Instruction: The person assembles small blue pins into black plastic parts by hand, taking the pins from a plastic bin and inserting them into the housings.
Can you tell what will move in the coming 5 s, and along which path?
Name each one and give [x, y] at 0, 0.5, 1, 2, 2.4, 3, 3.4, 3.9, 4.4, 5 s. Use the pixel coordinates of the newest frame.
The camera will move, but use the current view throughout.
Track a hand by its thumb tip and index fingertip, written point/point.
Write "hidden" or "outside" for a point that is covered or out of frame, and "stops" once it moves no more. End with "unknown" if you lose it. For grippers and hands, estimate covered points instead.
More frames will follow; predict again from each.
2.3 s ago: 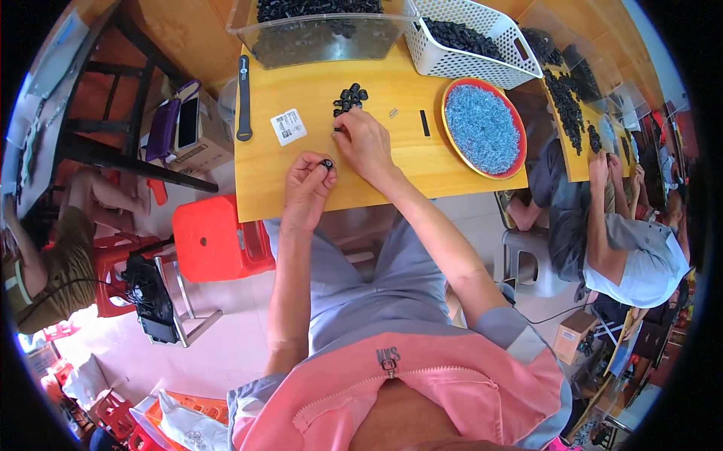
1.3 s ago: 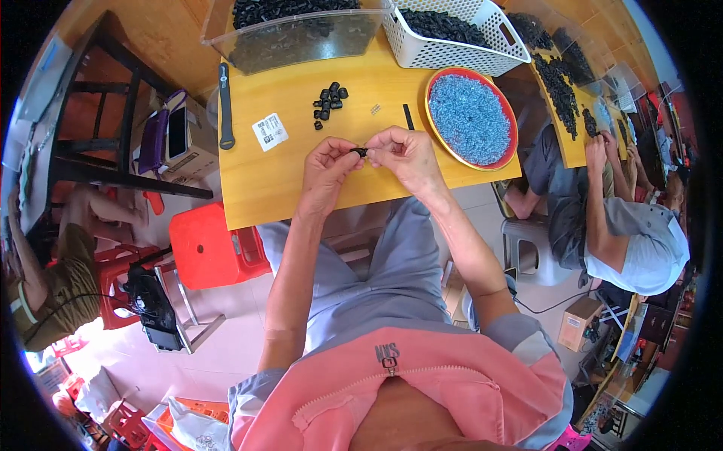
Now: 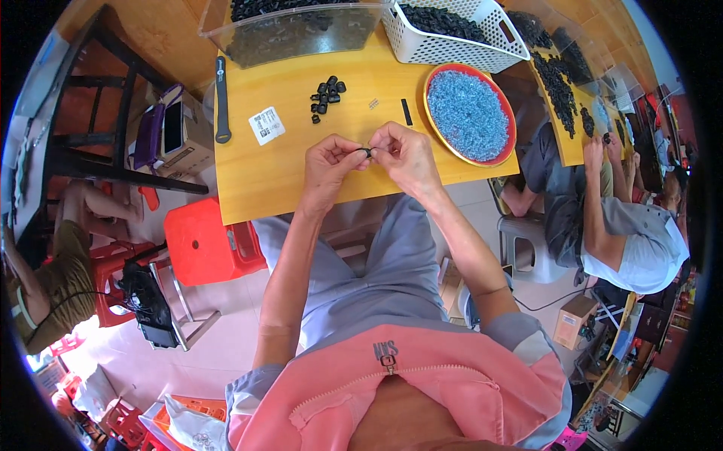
black plastic housing: [366, 152] [368, 149] [369, 146] [364, 148] [363, 146] [369, 141] [369, 145] [404, 106] hidden hidden
left hand: [363, 151]/[360, 148] [365, 147]/[361, 145] [366, 148]/[362, 148] [360, 147]/[356, 146] [360, 143]/[356, 143] [363, 141]/[359, 145] [361, 142]/[358, 147] [349, 136]/[351, 137] [361, 144]/[360, 144] [296, 119]/[293, 116]
right hand: [381, 150]/[376, 146] [378, 146]/[374, 138] [378, 144]/[371, 136] [375, 144]/[374, 141] [373, 141]/[372, 136] [367, 150]/[370, 132] [367, 150]/[370, 136] [400, 113]/[415, 96] [456, 22]/[461, 6] [379, 110]/[387, 101]

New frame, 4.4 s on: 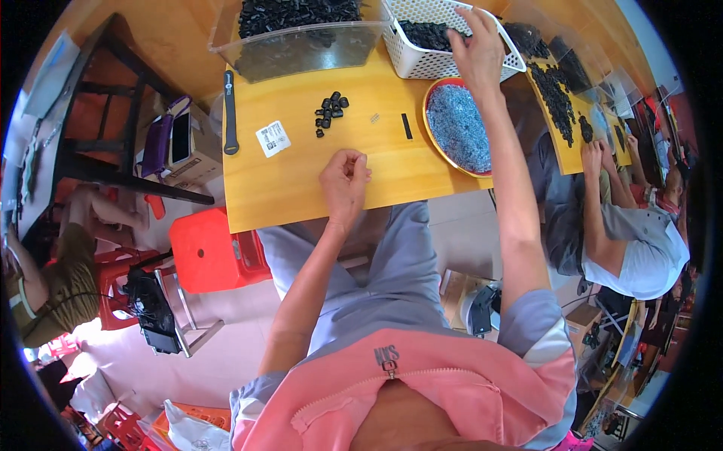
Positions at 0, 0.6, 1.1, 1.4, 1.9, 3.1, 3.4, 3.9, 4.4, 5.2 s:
black plastic housing: hidden hidden hidden [321, 122] [350, 156] [311, 161] [331, 157] [351, 157] stops
small black plastic cap: [320, 133] [320, 133] [320, 133] [320, 133] [320, 133] [328, 138] [347, 150] [361, 153] hidden hidden
left hand: [362, 157]/[361, 158] [300, 133]/[297, 130] [328, 124]/[319, 118] [328, 126]/[321, 120] [351, 161]/[347, 153] [311, 166]/[305, 160] [330, 161]/[327, 153] [351, 162]/[349, 153] [352, 164]/[353, 157] [353, 161]/[355, 156]
right hand: [450, 37]/[455, 21] [379, 124]/[387, 115] [376, 127]/[382, 124] [375, 130]/[380, 127] [361, 153]/[363, 148] [332, 140]/[337, 135] [353, 152]/[353, 145] [367, 155]/[364, 148] [365, 156]/[365, 152] [366, 157]/[367, 156]

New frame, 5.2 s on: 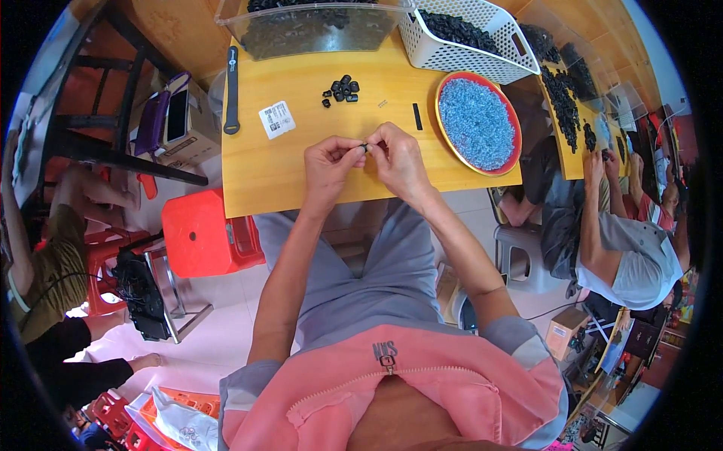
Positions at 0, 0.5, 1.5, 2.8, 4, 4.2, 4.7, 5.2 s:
black plastic housing: hidden hidden hidden [350, 104] [350, 142] [346, 142] [329, 137] [331, 139]
small black plastic cap: [327, 103] [327, 103] [327, 103] [327, 103] [327, 103] [327, 103] [324, 96] [341, 113]
left hand: [361, 148]/[363, 143] [359, 139]/[358, 136] [347, 132]/[351, 133] [350, 108]/[353, 99] [349, 145]/[346, 137] [344, 145]/[343, 137] [322, 140]/[321, 133] [325, 142]/[326, 132]
right hand: [375, 145]/[376, 144] [364, 149]/[368, 135] [446, 37]/[458, 23] [390, 104]/[392, 103] [358, 144]/[360, 136] [354, 145]/[358, 140] [326, 101]/[331, 99] [345, 117]/[343, 107]

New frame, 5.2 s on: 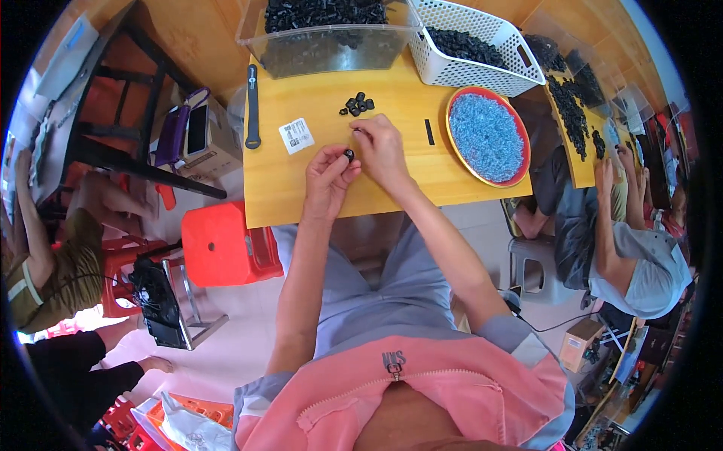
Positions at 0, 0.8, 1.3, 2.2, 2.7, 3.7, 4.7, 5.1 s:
black plastic housing: [348, 154] [363, 158] [365, 159] [370, 162] [372, 154] [400, 124] hidden hidden
black plastic housing: hidden hidden hidden hidden hidden hidden [348, 119] [367, 148]
small black plastic cap: [357, 130] [369, 153] [371, 154] hidden hidden hidden hidden hidden
left hand: [342, 158]/[343, 148] [357, 161]/[358, 152] [360, 163]/[360, 153] [367, 163]/[368, 157] [367, 157]/[365, 153] [369, 151]/[371, 152] [352, 121]/[347, 112] [369, 152]/[369, 142]
right hand: [361, 133]/[359, 124] [374, 157]/[372, 150] [377, 157]/[376, 150] [379, 159]/[380, 158] [376, 161]/[378, 153] [407, 127]/[412, 112] [457, 168]/[456, 163] [485, 123]/[487, 115]

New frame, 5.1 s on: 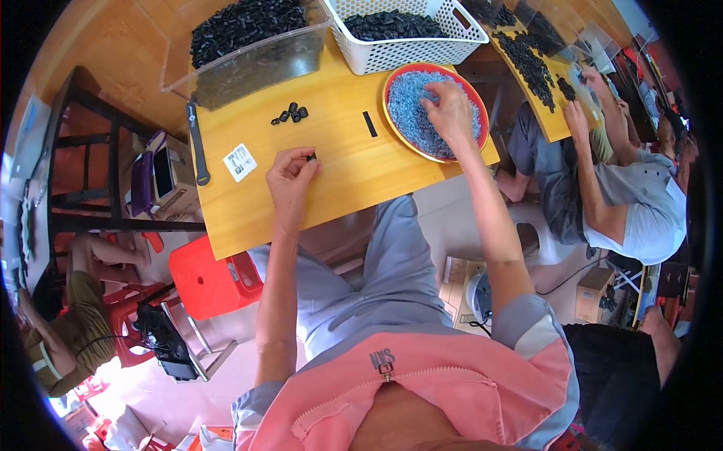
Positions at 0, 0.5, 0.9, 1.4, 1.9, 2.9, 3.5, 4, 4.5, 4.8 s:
right hand: [431, 99]/[432, 90] [441, 90]/[437, 86] [435, 89]/[433, 91] [435, 96]/[431, 88] [430, 105]/[429, 95] [433, 93]/[429, 97] [429, 96]/[425, 96] [336, 149]/[333, 146] [333, 154]/[329, 151] [348, 150]/[343, 145]

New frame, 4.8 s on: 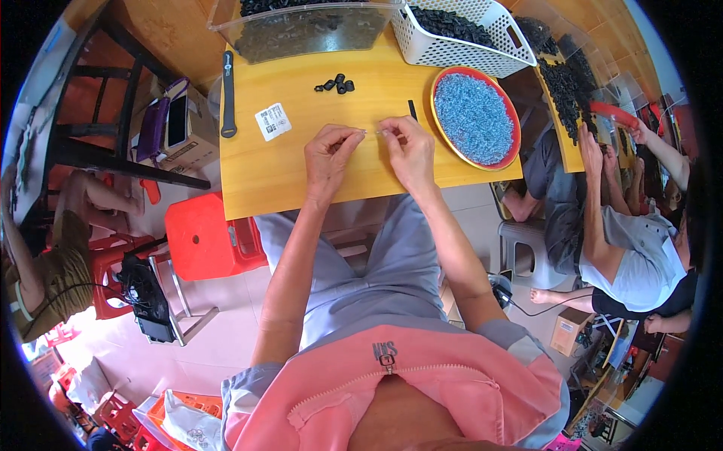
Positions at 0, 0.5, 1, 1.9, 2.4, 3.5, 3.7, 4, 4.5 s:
red and yellow bowl of blue pins: [476, 118] [476, 118] [476, 118] [476, 118] [476, 118] [473, 120] [479, 126] [489, 133] [491, 130]
right hand: [387, 134]/[384, 127] [373, 143]/[366, 132] [381, 143]/[376, 135] [391, 110]/[389, 95] [402, 91]/[405, 81] [510, 103]/[501, 88] [517, 114]/[507, 96] [524, 108]/[519, 93] [439, 86]/[439, 86]

